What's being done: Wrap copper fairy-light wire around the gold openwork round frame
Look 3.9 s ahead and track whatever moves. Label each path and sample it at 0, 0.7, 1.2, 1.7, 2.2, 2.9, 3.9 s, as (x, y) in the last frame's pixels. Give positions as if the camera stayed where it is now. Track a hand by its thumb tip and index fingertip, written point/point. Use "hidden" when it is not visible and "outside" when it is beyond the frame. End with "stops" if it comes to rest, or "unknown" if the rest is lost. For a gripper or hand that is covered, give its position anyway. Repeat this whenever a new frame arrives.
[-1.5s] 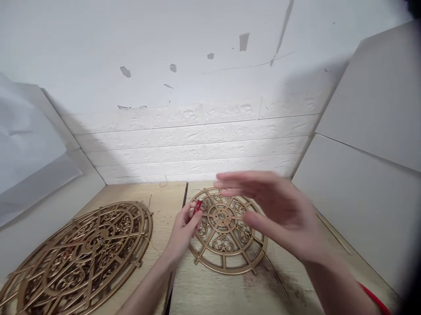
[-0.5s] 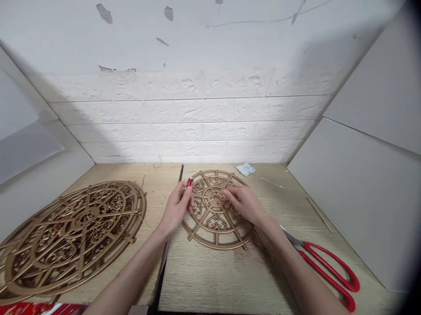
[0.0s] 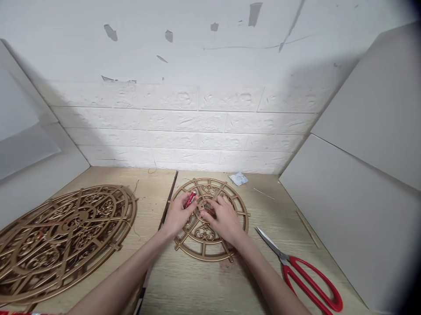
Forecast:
red battery: (181, 193) (184, 194) (181, 193) (179, 194) (192, 203) (192, 208) (178, 220)
copper fairy-light wire: hidden (195, 191) (195, 190) (199, 193) (175, 205) (173, 206) (197, 203)
right hand: (203, 211)/(204, 202) (201, 200)/(200, 206) (209, 192)/(205, 195) (214, 192)/(215, 186) (200, 204)/(196, 202) (200, 206)/(194, 203) (219, 199)/(217, 202)

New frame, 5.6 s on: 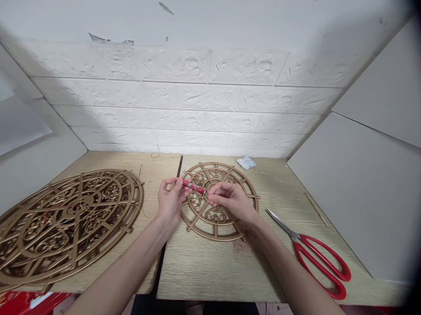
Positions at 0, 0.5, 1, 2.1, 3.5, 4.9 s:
copper fairy-light wire: (209, 193) (209, 194) (207, 196) (220, 187) (246, 169) (267, 203)
left hand: (184, 178)/(176, 180) (186, 179)/(178, 181) (186, 180)/(179, 181) (180, 177)/(174, 177) (182, 177)/(178, 177) (190, 180)/(187, 181)
right hand: (209, 197)/(209, 196) (208, 196)/(210, 191) (210, 200)/(206, 193) (223, 196)/(220, 195) (250, 167)/(248, 168) (211, 196)/(206, 187)

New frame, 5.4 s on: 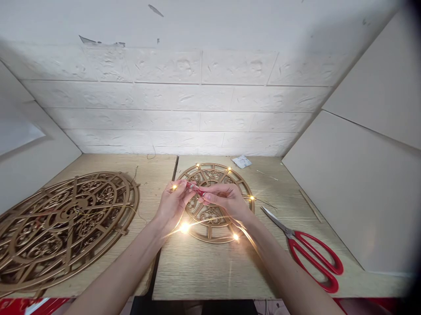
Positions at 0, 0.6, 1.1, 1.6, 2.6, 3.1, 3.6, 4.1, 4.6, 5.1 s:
red battery: (195, 189) (196, 189) (194, 189) (196, 190) (192, 185) (192, 185) (188, 182) (191, 184) (188, 182) (188, 183)
copper fairy-light wire: (259, 201) (260, 201) (261, 201) (264, 202) (261, 201) (261, 201) (261, 201) (266, 195) (262, 182) (264, 221)
left hand: (186, 182)/(186, 182) (186, 182)/(183, 183) (185, 181)/(182, 182) (186, 183)/(182, 182) (180, 179)/(179, 180) (180, 179)/(178, 180) (178, 178)/(175, 180) stops

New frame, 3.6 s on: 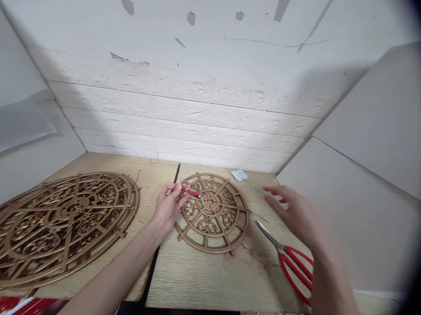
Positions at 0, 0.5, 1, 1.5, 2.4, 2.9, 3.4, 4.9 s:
copper fairy-light wire: (257, 216) (262, 211) (260, 198) (259, 236) (259, 236) (259, 236) (252, 225) (245, 194)
red-handled scissors: (289, 259) (289, 259) (289, 259) (297, 263) (272, 195) (281, 199) stops
small blue-white packet: (239, 175) (239, 175) (239, 175) (239, 175) (239, 175) (246, 173) (265, 177) (265, 177)
left hand: (181, 186)/(178, 188) (182, 186)/(178, 188) (181, 185)/(177, 186) (180, 186)/(177, 186) (181, 184)/(178, 185) (179, 184)/(178, 184) (181, 182)/(177, 183) (186, 177)/(179, 179)
right hand: (263, 199)/(262, 192) (264, 207)/(264, 212) (269, 212)/(270, 205) (311, 283)/(310, 278) (278, 199)/(281, 202) (249, 182)/(239, 177) (251, 223)/(258, 228) (243, 193)/(245, 196)

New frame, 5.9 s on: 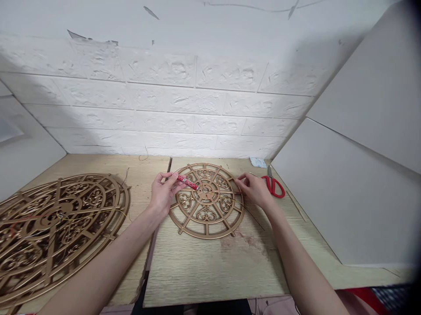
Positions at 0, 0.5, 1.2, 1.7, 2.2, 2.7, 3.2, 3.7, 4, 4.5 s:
copper fairy-light wire: (237, 181) (237, 181) (230, 195) (230, 186) (239, 176) (241, 173) (245, 173) (249, 176) (244, 182) (241, 181)
right hand: (235, 182)/(238, 185) (237, 182)/(238, 185) (228, 198)/(231, 200) (230, 188)/(231, 190) (250, 184)/(246, 167) (246, 170)/(247, 170) (255, 166)/(256, 164) (259, 165)/(258, 165) (249, 168)/(250, 168) (241, 171)/(239, 174)

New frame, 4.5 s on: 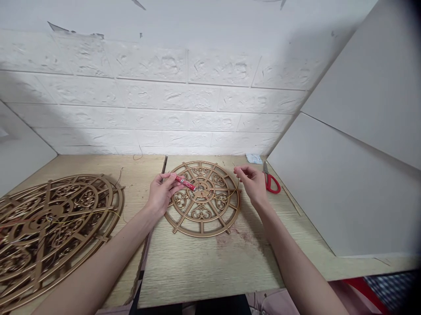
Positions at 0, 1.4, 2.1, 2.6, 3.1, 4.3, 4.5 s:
copper fairy-light wire: (237, 178) (203, 187) (203, 190) (204, 187) (205, 186) stops
left hand: (177, 174)/(172, 176) (178, 177)/(176, 177) (180, 177)/(179, 178) (180, 177)/(178, 178) (180, 177)/(178, 178) (182, 180)/(181, 180) (182, 180)/(181, 180)
right hand: (235, 168)/(234, 171) (204, 189)/(203, 189) (203, 190)/(194, 199) (207, 186)/(201, 195) (206, 187)/(205, 191) (209, 186)/(210, 183) (209, 186)/(207, 181)

